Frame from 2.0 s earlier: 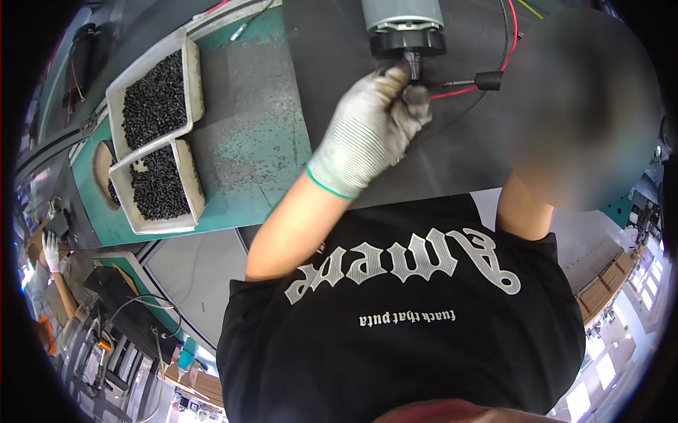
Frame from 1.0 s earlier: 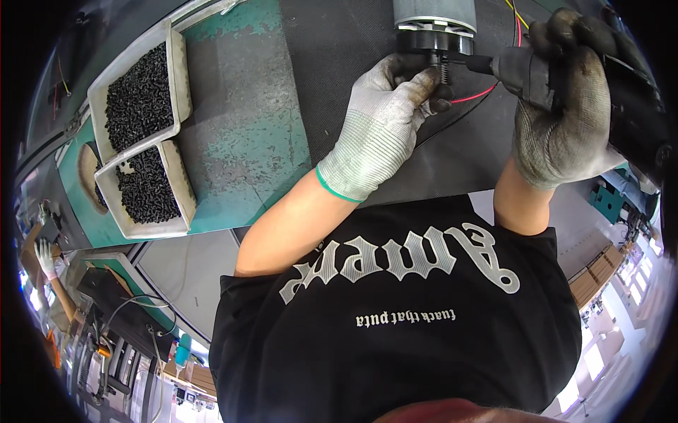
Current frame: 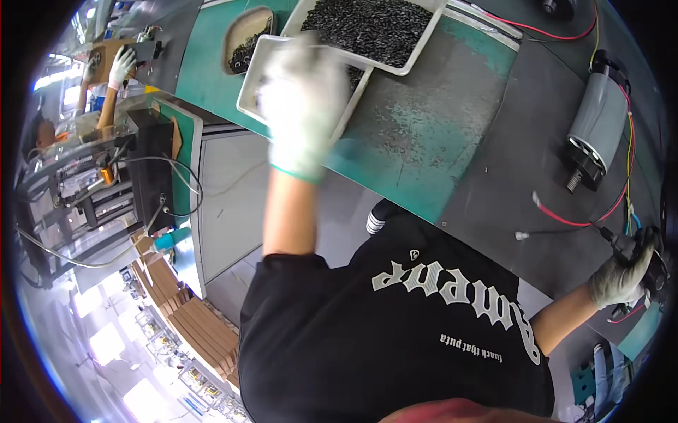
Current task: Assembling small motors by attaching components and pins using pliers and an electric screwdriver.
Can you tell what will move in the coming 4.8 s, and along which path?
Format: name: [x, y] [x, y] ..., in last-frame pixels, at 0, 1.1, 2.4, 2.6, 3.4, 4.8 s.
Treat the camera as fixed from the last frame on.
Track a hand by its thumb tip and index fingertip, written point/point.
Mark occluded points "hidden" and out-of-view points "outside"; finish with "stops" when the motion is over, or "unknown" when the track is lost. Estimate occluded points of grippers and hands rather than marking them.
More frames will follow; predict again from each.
grey cylindrical motor with fan and wires: [599, 122] [599, 122] [587, 152] [585, 154] [592, 133] [607, 131]
black and grey power screwdriver: [641, 259] [635, 304] [636, 245] [636, 245] [648, 224] hidden
left hand: [353, 65]/[335, 61] [578, 212]/[582, 220] [565, 177]/[568, 193] [564, 182]/[567, 192] [563, 179]/[568, 190] [230, 46]/[226, 40]

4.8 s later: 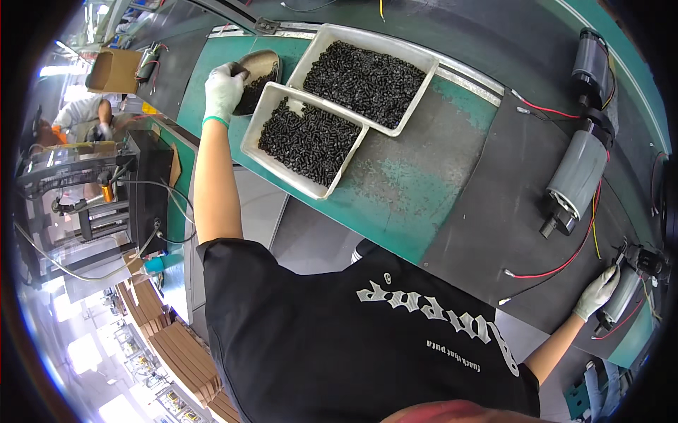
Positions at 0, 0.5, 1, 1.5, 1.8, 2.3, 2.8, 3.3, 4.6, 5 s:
grey cylindrical motor with fan and wires: [578, 171] [578, 171] [578, 171] [578, 171] [578, 171] [578, 171] [569, 165] [591, 236] [656, 153] [662, 201]
grey cylindrical motor with fan and wires: [590, 66] [590, 66] [590, 66] [590, 66] [590, 66] [590, 66] [590, 66] [590, 66] [590, 66] [629, 97]
blue-handled pliers: [619, 259] [618, 260] [610, 268] [609, 266] [608, 261] [603, 242] [616, 176] [623, 282] [610, 223] [610, 223]
small black retaining ring: hidden hidden hidden [608, 230] [603, 231] [594, 214] [602, 230] [608, 246] hidden hidden
left hand: [241, 76]/[237, 70] [225, 66]/[226, 64] [240, 76]/[248, 57] [599, 227]/[603, 229] [592, 225]/[601, 229] [586, 204]/[587, 199] [615, 148]/[579, 109] [584, 290]/[642, 219] [455, 324]/[488, 305] [296, 193]/[301, 178]
right hand: [613, 267]/[618, 266] [617, 269]/[617, 257] [608, 279]/[615, 265] [603, 287]/[633, 258] [604, 284]/[628, 251] [607, 268]/[627, 233] [615, 189]/[613, 176] [623, 324]/[642, 264] [649, 151]/[647, 152] [625, 106]/[630, 107]

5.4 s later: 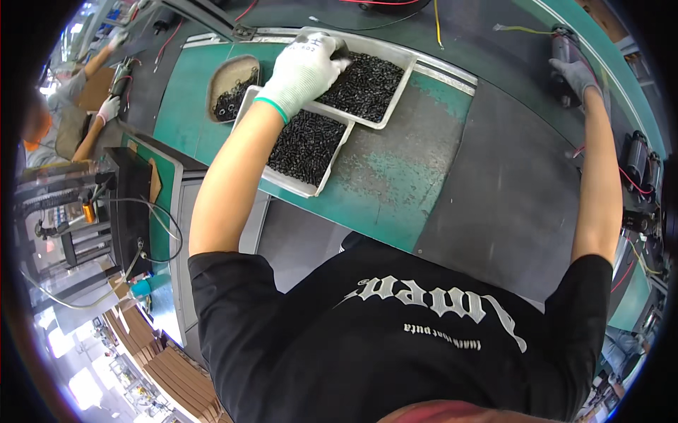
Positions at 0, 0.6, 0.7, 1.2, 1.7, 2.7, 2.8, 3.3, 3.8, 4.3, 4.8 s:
grey cylindrical motor with fan and wires: [567, 61] [533, 141] [533, 141] [533, 141] [533, 141] [524, 167] [523, 171] [524, 171] [527, 142] stops
black and grey power screwdriver: [639, 221] [639, 221] [639, 221] [637, 266] [610, 281] [583, 220] [579, 215] [584, 215] [609, 231] [614, 244] [618, 244]
left hand: [340, 58]/[329, 46] [329, 52]/[320, 45] [326, 49]/[320, 46] [517, 200]/[532, 201] [531, 218]/[529, 217] [500, 201]/[507, 201] [502, 200]/[510, 200] [517, 197]/[517, 200] [477, 209]/[465, 197] [260, 106]/[248, 102] [268, 105]/[253, 104]
right hand: [550, 58]/[561, 69] [607, 249]/[617, 228] [635, 241]/[652, 242] [632, 270]/[646, 229] [620, 289]/[632, 267] [603, 216]/[615, 198] [598, 216]/[610, 195] [594, 203]/[614, 186] [619, 234]/[625, 226] [606, 239]/[615, 229] [611, 229]/[622, 219]

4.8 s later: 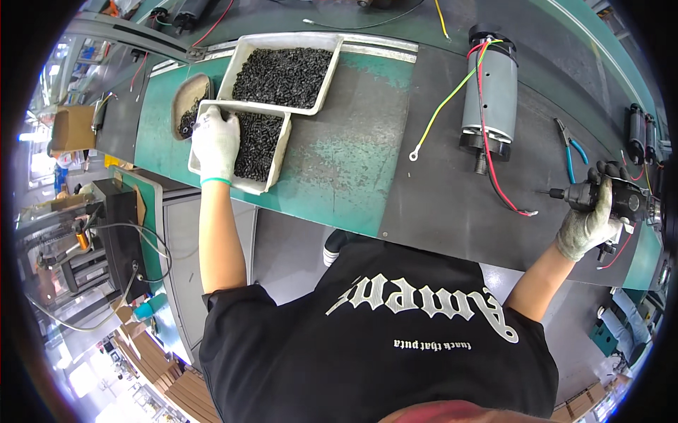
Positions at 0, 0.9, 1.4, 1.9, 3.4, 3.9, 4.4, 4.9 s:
grey cylindrical motor with fan and wires: [489, 95] [489, 95] [489, 95] [489, 95] [494, 124] [493, 125] [489, 121] [496, 105]
black and grey power screwdriver: [617, 199] [599, 225] [589, 234] [584, 225] [537, 165] [517, 166] [550, 196] [623, 197]
left hand: [229, 114]/[216, 116] [470, 174]/[501, 175] [488, 193]/[503, 197] [494, 196]/[504, 206] [490, 163]/[496, 174] [488, 162]/[493, 174] [481, 154]/[491, 163] [485, 178]/[471, 174]
right hand: [606, 181]/[617, 169] [627, 223]/[627, 174] [625, 224]/[627, 185] [622, 214]/[627, 184] [598, 164]/[601, 136] [584, 151]/[573, 130] [554, 130]/[578, 111] [618, 170]/[634, 167]

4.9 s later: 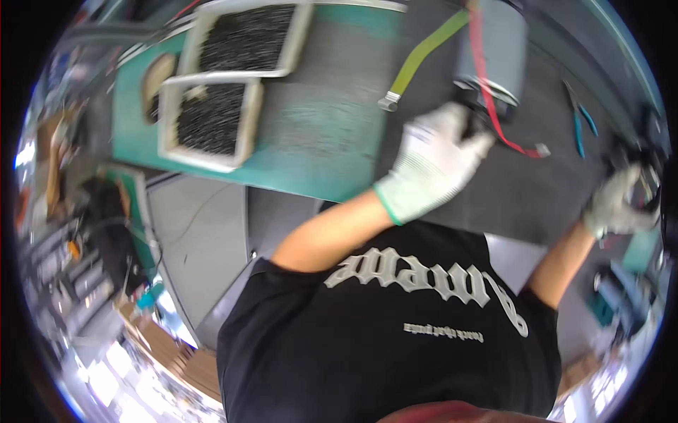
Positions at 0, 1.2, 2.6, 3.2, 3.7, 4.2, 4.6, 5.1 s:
grey cylindrical motor with fan and wires: [492, 53] [488, 39] [488, 39] [488, 39] [483, 36] [521, 91] [555, 133] [558, 140]
blue-handled pliers: [578, 114] [588, 114] [655, 200] [631, 153] [589, 43] [628, 130] [634, 190] [643, 151]
small black retaining ring: hidden hidden [540, 76] [539, 69] [613, 75] hidden [567, 130] hidden
left hand: [482, 136]/[466, 131] [152, 86]/[144, 89] [538, 40]/[532, 4] [541, 55]/[535, 7] outside [587, 108]/outside [537, 223]/[638, 117] [539, 234]/[608, 130]
right hand: [627, 138]/[643, 139] [583, 119]/[591, 116] [598, 173]/[621, 89] [596, 154]/[611, 71] [568, 54]/[567, 36] [598, 142]/[589, 90] [642, 222]/[651, 169] unknown

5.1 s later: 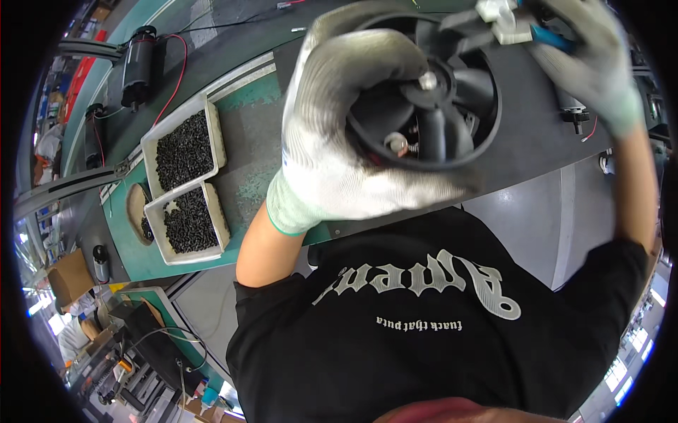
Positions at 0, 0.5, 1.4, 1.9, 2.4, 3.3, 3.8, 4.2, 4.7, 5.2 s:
grey cylindrical motor with fan and wires: [424, 95] [405, 128] outside outside outside outside outside hidden hidden hidden
grey cylindrical motor with fan and wires: outside outside outside outside [339, 54] [345, 66] [345, 66] [345, 66] [345, 66] [362, 93]
black and grey power screwdriver: outside outside outside outside outside [565, 13] [544, 96] [554, 72] [506, 125] [497, 77]
blue-handled pliers: [521, 25] [474, 40] [474, 40] [474, 40] [474, 40] [474, 40] [474, 40] [474, 40] [474, 40] hidden
left hand: [440, 189]/[400, 62] [436, 212]/[431, 106] [345, 283]/[343, 241] [161, 212]/[159, 207] [158, 161]/[147, 153] [159, 155]/[154, 146] [172, 158]/[169, 151] [302, 144]/[342, 115] [380, 159]/[399, 171] [370, 130]/[380, 128]
right hand: [495, 12]/outside [428, 184]/[448, 88] outside outside [337, 90]/[353, 31] [541, 11]/outside [591, 107]/outside [573, 73]/outside [542, 121]/[532, 63] [492, 51]/[503, 7]

